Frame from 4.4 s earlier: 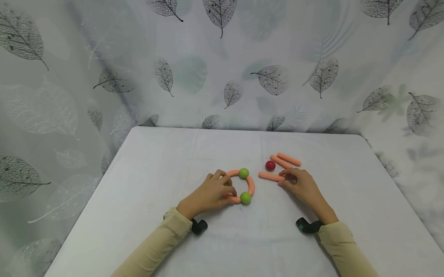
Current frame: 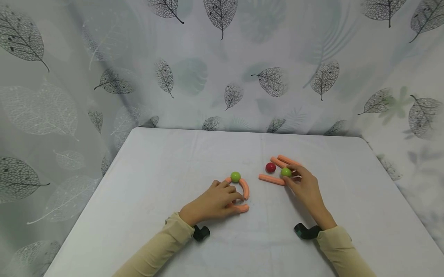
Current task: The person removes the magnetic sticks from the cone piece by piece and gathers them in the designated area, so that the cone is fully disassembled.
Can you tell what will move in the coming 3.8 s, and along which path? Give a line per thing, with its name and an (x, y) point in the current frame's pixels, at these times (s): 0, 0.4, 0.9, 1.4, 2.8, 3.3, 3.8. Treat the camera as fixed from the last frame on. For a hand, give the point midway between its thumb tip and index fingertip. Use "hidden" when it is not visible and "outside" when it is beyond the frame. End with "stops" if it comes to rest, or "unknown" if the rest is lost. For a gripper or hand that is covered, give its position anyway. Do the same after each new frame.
curved orange magnetic stick: (245, 187) (247, 186) (247, 185) (247, 185) (247, 183) (248, 184) (255, 186)
left hand: (244, 207) (246, 205) (247, 205) (238, 204) (231, 181) stops
right hand: (287, 173) (287, 174) (287, 173) (284, 169) (247, 184) (248, 184) (256, 187)

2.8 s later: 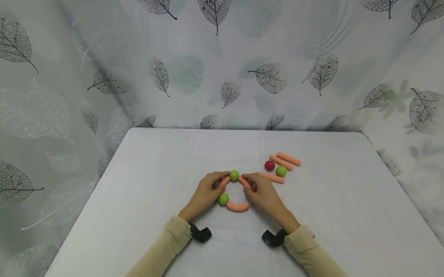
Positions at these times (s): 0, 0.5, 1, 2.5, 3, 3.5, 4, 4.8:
curved orange magnetic stick: (245, 182) (246, 184) (254, 185) (259, 183) stops
curved orange magnetic stick: (238, 208) (237, 208) (237, 209) (237, 208) (237, 209) (237, 209) (239, 209) (278, 188)
left hand: (229, 180) (229, 180) (228, 180) (230, 202) stops
right hand: (245, 183) (247, 183) (255, 186) (235, 204) (233, 210) (234, 210) (237, 210) (274, 186)

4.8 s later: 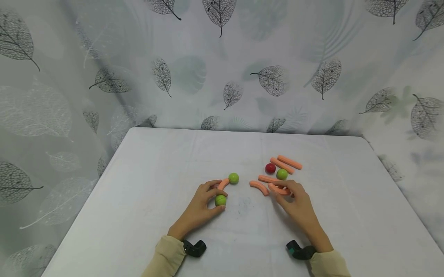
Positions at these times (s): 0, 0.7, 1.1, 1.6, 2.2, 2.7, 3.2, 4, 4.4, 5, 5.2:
green magnetic ball: (234, 178) (236, 181) (238, 185) (239, 189) (238, 191) (238, 192) (239, 195) (241, 197) (245, 194) (280, 175) (292, 172)
green magnetic ball: (221, 200) (218, 201) (216, 201) (219, 208) (219, 212) (223, 216) (226, 220) (227, 220) stops
curved orange magnetic stick: (222, 185) (223, 185) (224, 187) (225, 192) (224, 196) (224, 199) (227, 202) (226, 202) (225, 202) stops
left hand: (228, 203) (225, 203) (225, 203) (226, 197) (224, 198) (225, 207) (228, 212) stops
right hand: (275, 189) (280, 192) (279, 192) (267, 186) (242, 193) (236, 193) (236, 197) (237, 199) (241, 196) (276, 176) (287, 172)

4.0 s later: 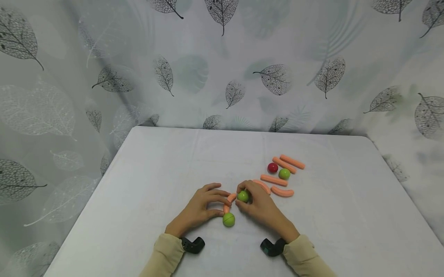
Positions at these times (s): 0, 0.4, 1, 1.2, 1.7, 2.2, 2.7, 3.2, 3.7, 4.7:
green magnetic ball: (243, 197) (247, 193) (282, 175) (295, 172) (306, 176) (305, 183) stops
green magnetic ball: (229, 219) (230, 219) (231, 218) (231, 217) (229, 216) (230, 210) (230, 206) (229, 202) (228, 198) (231, 200)
curved orange magnetic stick: (228, 202) (226, 202) (224, 202) (224, 201) (222, 200) (217, 199) (216, 198) (214, 195) (212, 193) (219, 197)
left hand: (230, 211) (229, 211) (228, 212) (228, 212) (226, 210) (226, 207) (225, 203) (224, 198) stops
right hand: (239, 199) (243, 196) (278, 176) (290, 171) (303, 175) (304, 182) (303, 182) (304, 180) (312, 171) (255, 188)

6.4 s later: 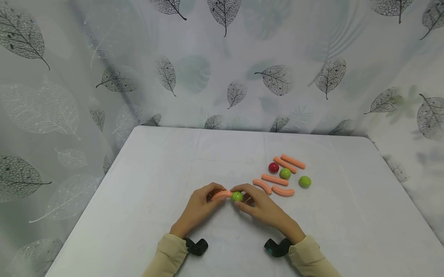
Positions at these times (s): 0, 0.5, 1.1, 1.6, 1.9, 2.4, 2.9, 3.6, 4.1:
curved orange magnetic stick: (221, 195) (221, 194) (219, 191) (218, 195) (220, 197) (224, 200) (227, 203) stops
right hand: (235, 198) (235, 199) (238, 197) (239, 197) (238, 197) (237, 196) (236, 196) (238, 194) (242, 190)

